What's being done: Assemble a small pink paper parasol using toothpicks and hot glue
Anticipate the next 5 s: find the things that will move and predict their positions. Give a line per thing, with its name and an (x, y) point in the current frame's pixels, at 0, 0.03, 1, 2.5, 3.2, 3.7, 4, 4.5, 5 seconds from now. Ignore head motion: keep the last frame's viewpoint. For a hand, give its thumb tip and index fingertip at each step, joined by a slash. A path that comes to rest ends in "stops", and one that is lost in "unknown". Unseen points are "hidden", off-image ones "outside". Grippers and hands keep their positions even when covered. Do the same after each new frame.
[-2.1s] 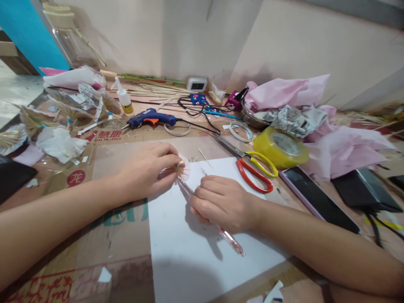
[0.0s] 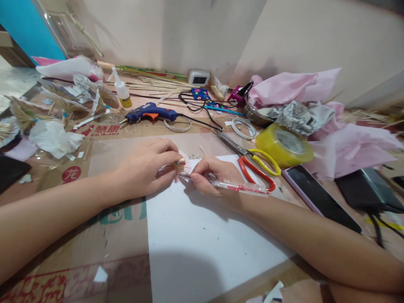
clear pen with red markings: (224, 184) (224, 184) (224, 185) (255, 131) hidden hidden hidden hidden hidden
blue hot glue gun: (148, 111) (148, 111) (148, 111) (148, 111) (148, 111) (145, 107) (184, 58) (288, 78) (227, 160)
right hand: (190, 176)/(195, 181) (190, 177)/(195, 181) (189, 176)/(196, 182) (249, 115)/(233, 114) (185, 104)/(175, 95) (157, 116)/(155, 108) (191, 89)/(186, 74) (277, 108)/(264, 103) (223, 175)/(222, 167)

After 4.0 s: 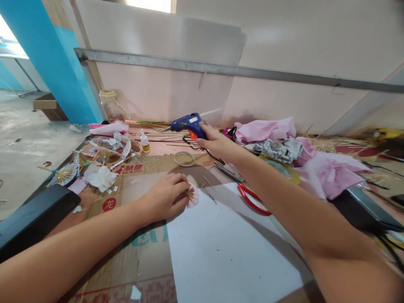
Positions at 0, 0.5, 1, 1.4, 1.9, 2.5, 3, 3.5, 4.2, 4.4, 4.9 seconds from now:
blue hot glue gun: (189, 124) (248, 139) (227, 188) (225, 187) (237, 178) (239, 177) (236, 175) (240, 171) (225, 187) stops
left hand: (187, 197)/(191, 195) (189, 196)/(192, 196) (189, 194)/(194, 191) (182, 192)/(194, 180) (197, 200)/(198, 185) (185, 171)/(179, 186) (148, 149)/(134, 161) unknown
right hand: (195, 140)/(191, 131) (247, 154)/(241, 150) (226, 200)/(225, 194) (223, 199)/(221, 197) (238, 190)/(228, 190) (241, 191)/(229, 192) (239, 187)/(230, 190) (242, 183)/(231, 183) (223, 200)/(218, 194) stops

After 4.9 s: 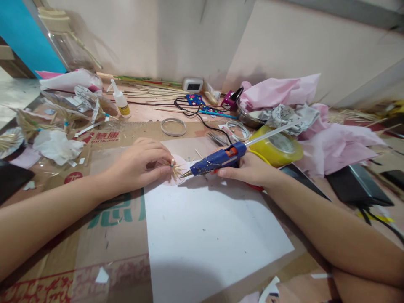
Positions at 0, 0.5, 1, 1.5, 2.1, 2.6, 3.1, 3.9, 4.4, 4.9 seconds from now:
blue hot glue gun: (218, 159) (216, 161) (213, 165) (212, 165) (213, 166) (249, 129) (156, 105) (146, 120) stops
left hand: (172, 168)/(172, 168) (171, 168)/(172, 169) (171, 169)/(172, 169) (172, 169)/(173, 170) (171, 170)/(172, 170) (170, 169)/(171, 169) (171, 172)/(171, 171) (164, 163)/(167, 162) stops
right hand: (215, 175)/(210, 166) (210, 174)/(207, 171) (207, 175)/(204, 173) (207, 175)/(204, 173) (208, 176)/(206, 174) (258, 132)/(233, 149) (147, 86)/(165, 116) (199, 158)/(201, 156) (207, 150)/(203, 152) (202, 153)/(201, 152)

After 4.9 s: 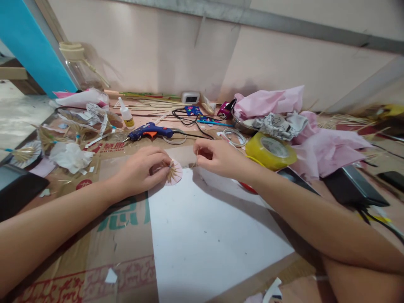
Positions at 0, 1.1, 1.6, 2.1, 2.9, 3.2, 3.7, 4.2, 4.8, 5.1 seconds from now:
wooden toothpick: (196, 162) hidden hidden hidden (184, 176) (181, 180) (182, 180) (181, 178) (184, 174) (185, 175)
left hand: (168, 168)/(170, 168) (169, 167)/(170, 167) (169, 168)/(170, 167) (172, 173)/(172, 167) (166, 177)/(173, 166) (170, 176)/(173, 167) stops
right hand: (201, 159)/(200, 159) (223, 193)/(215, 195) (221, 186)/(212, 190) (214, 179)/(207, 181) (192, 178)/(190, 184) (191, 180)/(189, 185) (192, 181)/(191, 186) (191, 185)/(190, 188) (190, 175)/(185, 177) (190, 175)/(186, 178)

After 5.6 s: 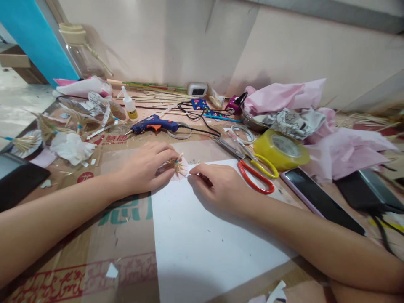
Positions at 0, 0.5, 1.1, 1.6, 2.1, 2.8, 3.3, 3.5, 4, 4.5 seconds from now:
right hand: (196, 175)/(191, 180) (195, 174)/(191, 178) (193, 173)/(189, 175) (194, 172)/(189, 172) (195, 172)/(190, 176) (195, 174)/(191, 178) (196, 174)/(191, 178) (197, 174)/(191, 177) (196, 175)/(190, 179) (195, 178)/(190, 181)

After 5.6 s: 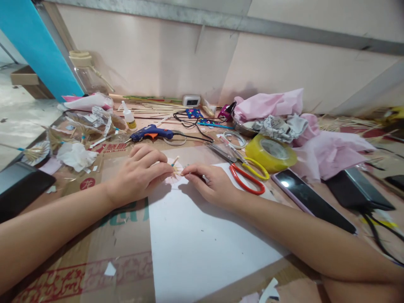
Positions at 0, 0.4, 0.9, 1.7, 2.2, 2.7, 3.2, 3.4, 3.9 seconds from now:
left hand: (170, 171)/(170, 172) (163, 160)/(160, 168) (170, 165)/(171, 156) (171, 170)/(170, 169) (167, 168)/(172, 167) (171, 170)/(172, 169) (172, 169)/(173, 169) (172, 170)/(173, 170) (171, 167)/(169, 166)
right hand: (187, 174)/(180, 176) (190, 173)/(184, 176) (189, 172)/(183, 173) (191, 177)/(186, 179) (188, 178)/(184, 181) (185, 179)/(182, 183) (184, 180)/(181, 184) (184, 180)/(181, 184) (188, 180)/(188, 187)

